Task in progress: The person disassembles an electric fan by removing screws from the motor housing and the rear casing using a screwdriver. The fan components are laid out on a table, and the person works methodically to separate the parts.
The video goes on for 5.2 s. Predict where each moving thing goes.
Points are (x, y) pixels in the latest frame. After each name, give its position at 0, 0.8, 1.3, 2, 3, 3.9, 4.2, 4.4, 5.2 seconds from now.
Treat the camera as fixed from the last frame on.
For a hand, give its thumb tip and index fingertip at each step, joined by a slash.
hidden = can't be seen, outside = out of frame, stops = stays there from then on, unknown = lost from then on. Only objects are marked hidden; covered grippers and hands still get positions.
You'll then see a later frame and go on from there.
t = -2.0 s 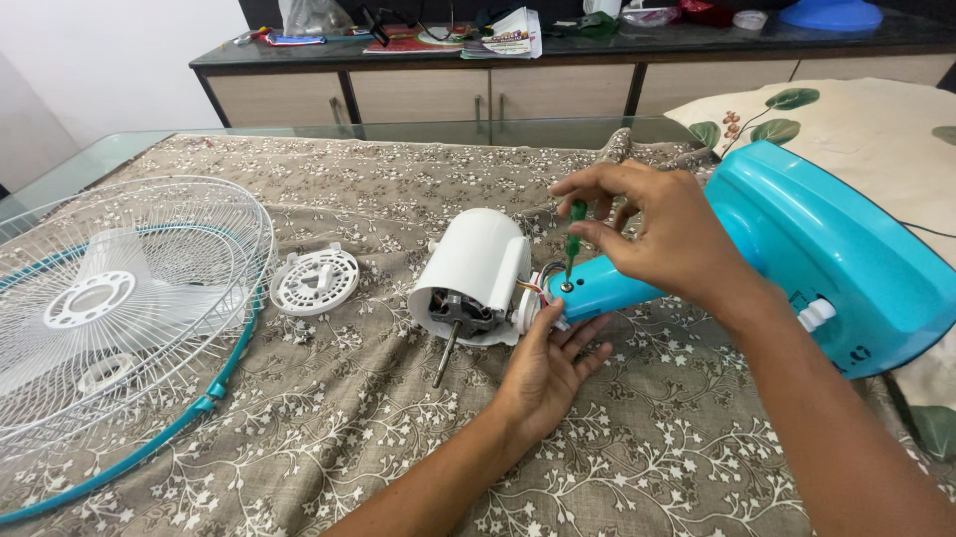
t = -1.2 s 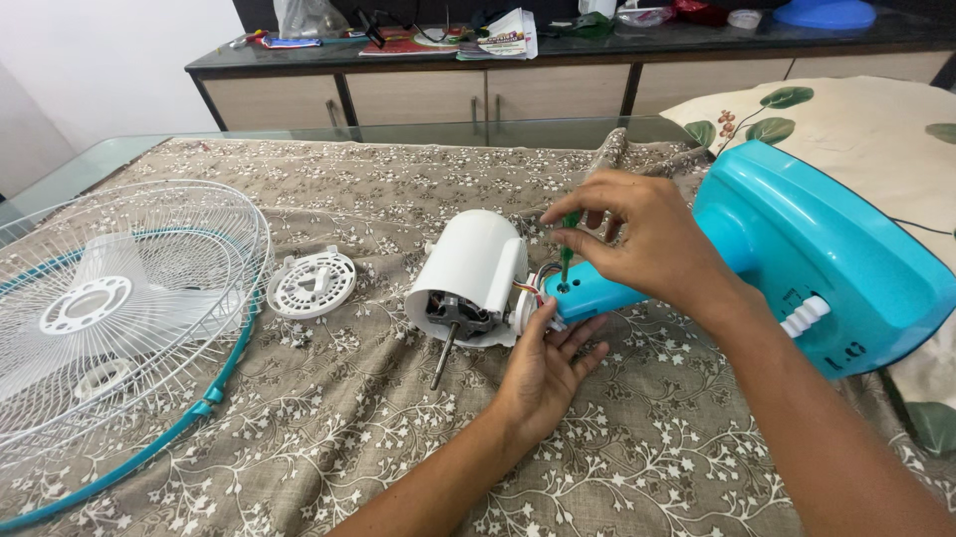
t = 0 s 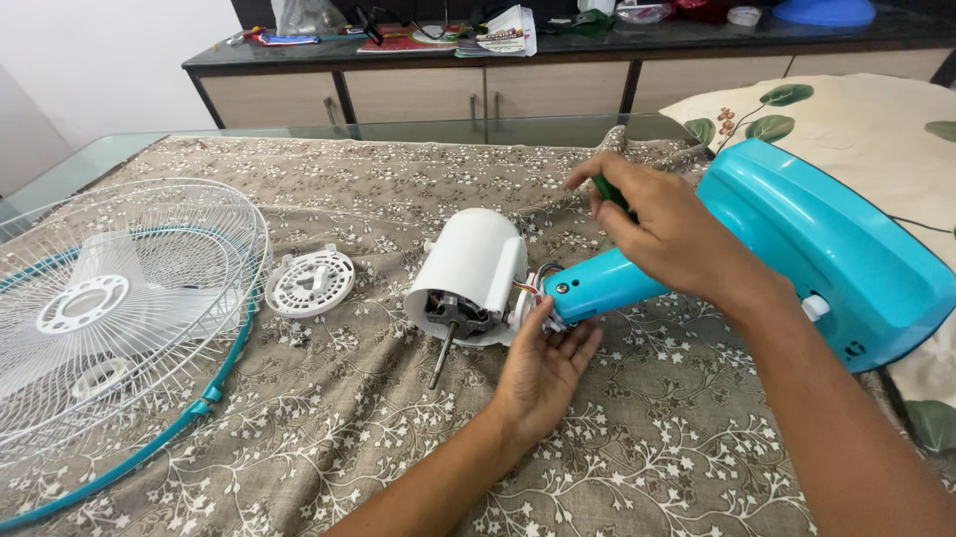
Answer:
green screwdriver: (612, 195) (577, 271) (622, 237) (650, 358) (634, 388) (644, 372) (642, 378) (648, 378) (638, 387)
metal bolt: (562, 288) (570, 266) (576, 251) (578, 344) (561, 362) (566, 349) (568, 350) (567, 346) (559, 349)
small metal nut: hidden hidden (581, 332) (545, 361) hidden (554, 343) (554, 339) (554, 336) (549, 343)
left hand: (548, 299)/(566, 299) (544, 297)/(564, 297) (545, 312)/(584, 308) (540, 359)/(557, 351) (544, 344)/(552, 361) (552, 367)/(555, 315) (552, 343)/(549, 338) (551, 348)/(548, 342) (552, 370)/(568, 322)
right hand: (604, 211)/(581, 183) (566, 293)/(556, 280) (584, 266)/(580, 243) (603, 363)/(590, 341) (596, 387)/(573, 365) (593, 373)/(580, 353) stops

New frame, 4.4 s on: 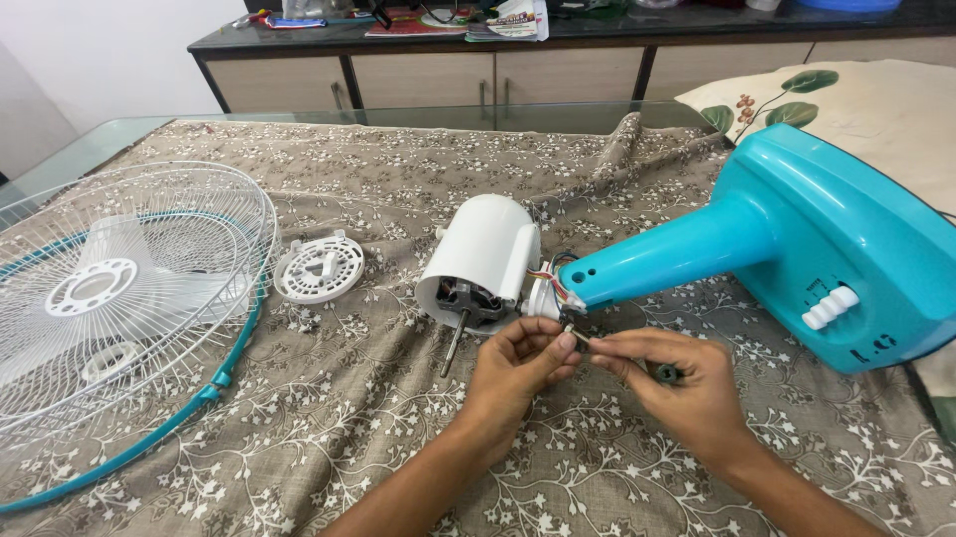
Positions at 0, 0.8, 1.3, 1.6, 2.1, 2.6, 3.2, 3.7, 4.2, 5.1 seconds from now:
green screwdriver: (668, 373) (658, 383) (659, 380) (670, 371) (659, 383) (661, 375) (665, 376) (651, 390) (651, 390) (657, 380)
metal bolt: (581, 339) (574, 341) (579, 335) (594, 320) (579, 335) (585, 328) (592, 324) (573, 341) (578, 339) (587, 331)
small metal nut: (569, 328) (564, 335) (570, 329) (586, 313) (570, 327) (579, 321) (585, 318) (566, 334) (572, 333) (582, 324)
left hand: (566, 340)/(561, 334) (567, 363)/(584, 314) (564, 377)/(586, 319) (564, 376)/(587, 322) (565, 377)/(586, 322) (574, 381)/(592, 325) (577, 381)/(589, 326) (581, 398)/(597, 323) (580, 408)/(607, 339) (559, 393)/(602, 322)

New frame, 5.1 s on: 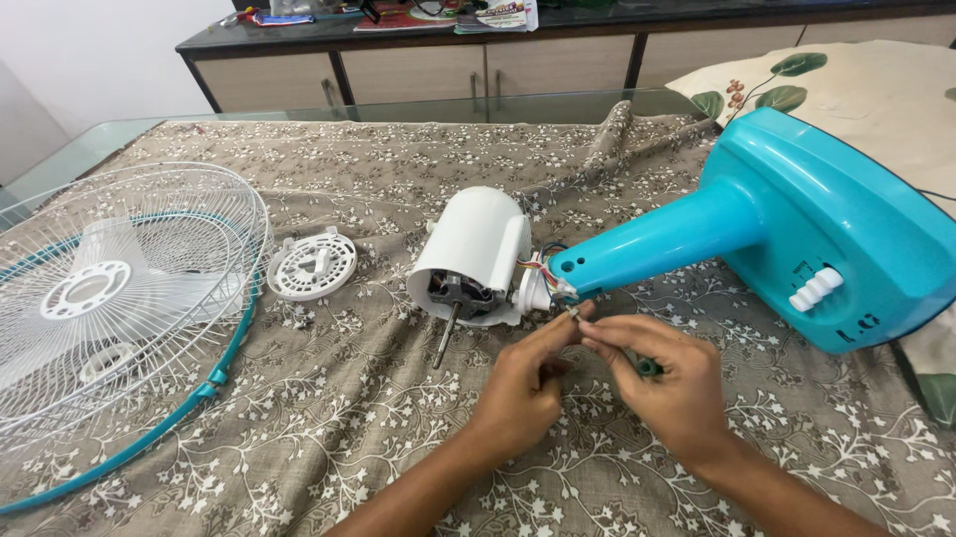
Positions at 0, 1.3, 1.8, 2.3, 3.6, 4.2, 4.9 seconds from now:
green screwdriver: (647, 365) (647, 367) (656, 368) (648, 373) (661, 355) (689, 311) (675, 336)
metal bolt: (577, 318) (572, 320) (584, 325) (558, 315) hidden (312, 316) (312, 316)
left hand: (550, 381)/(591, 309) (543, 377)/(583, 312) (566, 358)/(584, 320) (566, 328)/(562, 315) (330, 308)/(298, 306) (561, 335)/(536, 351) (509, 297)/(544, 308)
right hand: (598, 348)/(586, 324) (601, 354)/(582, 329) (601, 350)/(597, 317) (586, 360)/(580, 332) (615, 329)/(602, 307) (652, 278)/(642, 300) (674, 255)/(652, 272)

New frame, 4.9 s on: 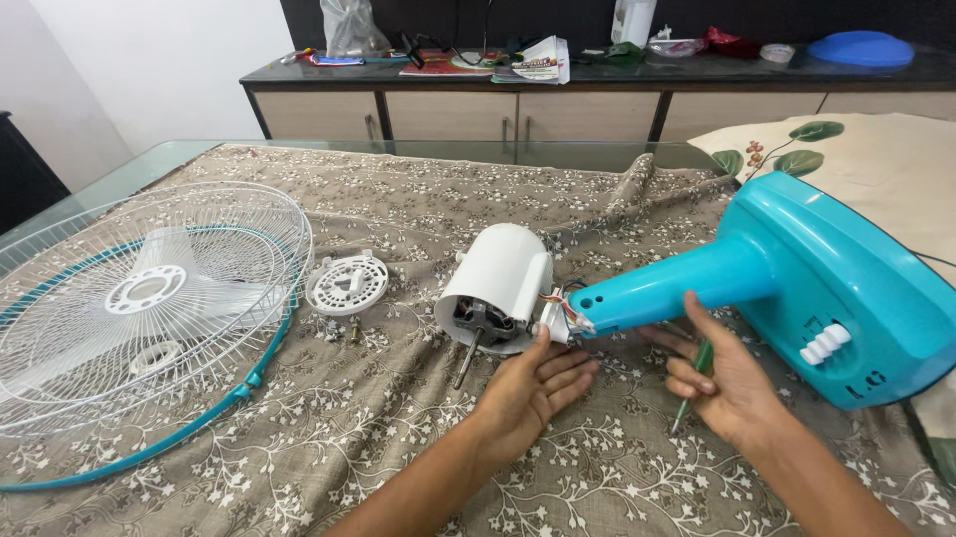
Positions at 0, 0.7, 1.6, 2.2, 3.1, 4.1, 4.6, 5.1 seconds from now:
green screwdriver: (695, 380) (697, 362) (698, 365) (695, 363) (667, 358) (585, 356) (755, 312) (714, 320)
turquoise fan stand with black bottom: (787, 286) (818, 293) (803, 289) (803, 291) (715, 291) (661, 256) (683, 280) (630, 276)
white fan motor housing: (496, 286) (496, 287) (511, 280) (510, 280) (482, 228) (472, 188) (463, 201) (463, 201)
left hand: (537, 329)/(568, 343) (540, 334)/(574, 331) (518, 325)/(484, 283) (517, 345)/(473, 259) (483, 281)/(456, 212) (475, 217)/(437, 171) (734, 264)/(671, 213) (595, 338)/(559, 247)
right hand: (696, 301)/(674, 316) (724, 282)/(714, 300) (707, 296)/(705, 309) (709, 294)/(700, 305) (665, 296)/(622, 314) (580, 374)/(584, 345) (749, 299)/(768, 289) (691, 303)/(734, 253)

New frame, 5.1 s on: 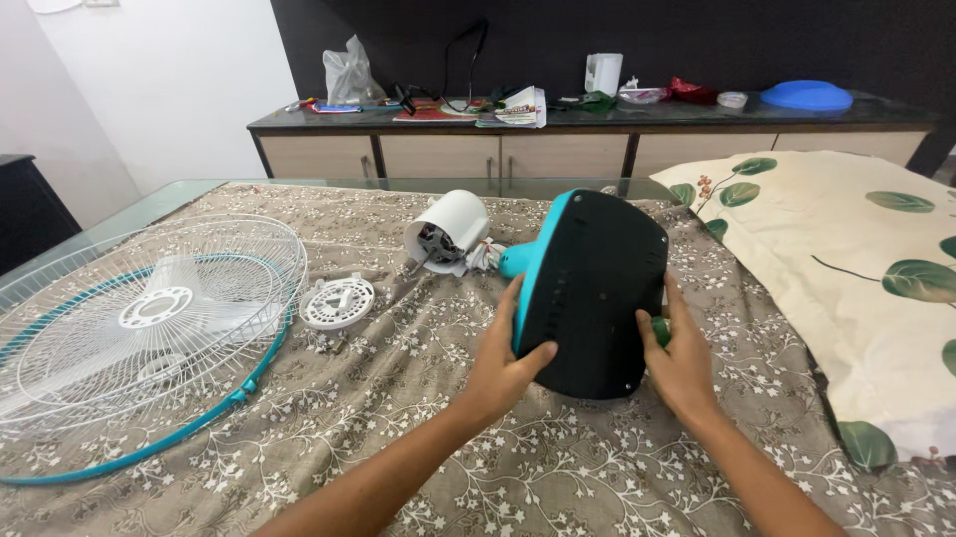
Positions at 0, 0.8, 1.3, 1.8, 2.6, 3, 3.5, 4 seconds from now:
green screwdriver: (660, 330) (650, 342) (636, 339) (600, 357) (586, 392) (623, 396) (631, 405) (635, 400)
turquoise fan stand with black bottom: (583, 291) (531, 294) (532, 293) (530, 287) (530, 286) (529, 288) (535, 290) (540, 287)
left hand: (553, 343)/(521, 267) (491, 344)/(477, 291) (502, 329)/(482, 300) (500, 323)/(477, 292) (501, 322)/(483, 294) (507, 326)/(492, 304) (513, 335)/(493, 307) (522, 333)/(499, 307)
right hand: (639, 315)/(673, 272) (617, 327)/(629, 296) (634, 323)/(635, 332) (592, 353)/(607, 358) (576, 399)/(579, 384) (612, 405)/(613, 390) (623, 410)/(629, 408) (631, 402)/(628, 396)

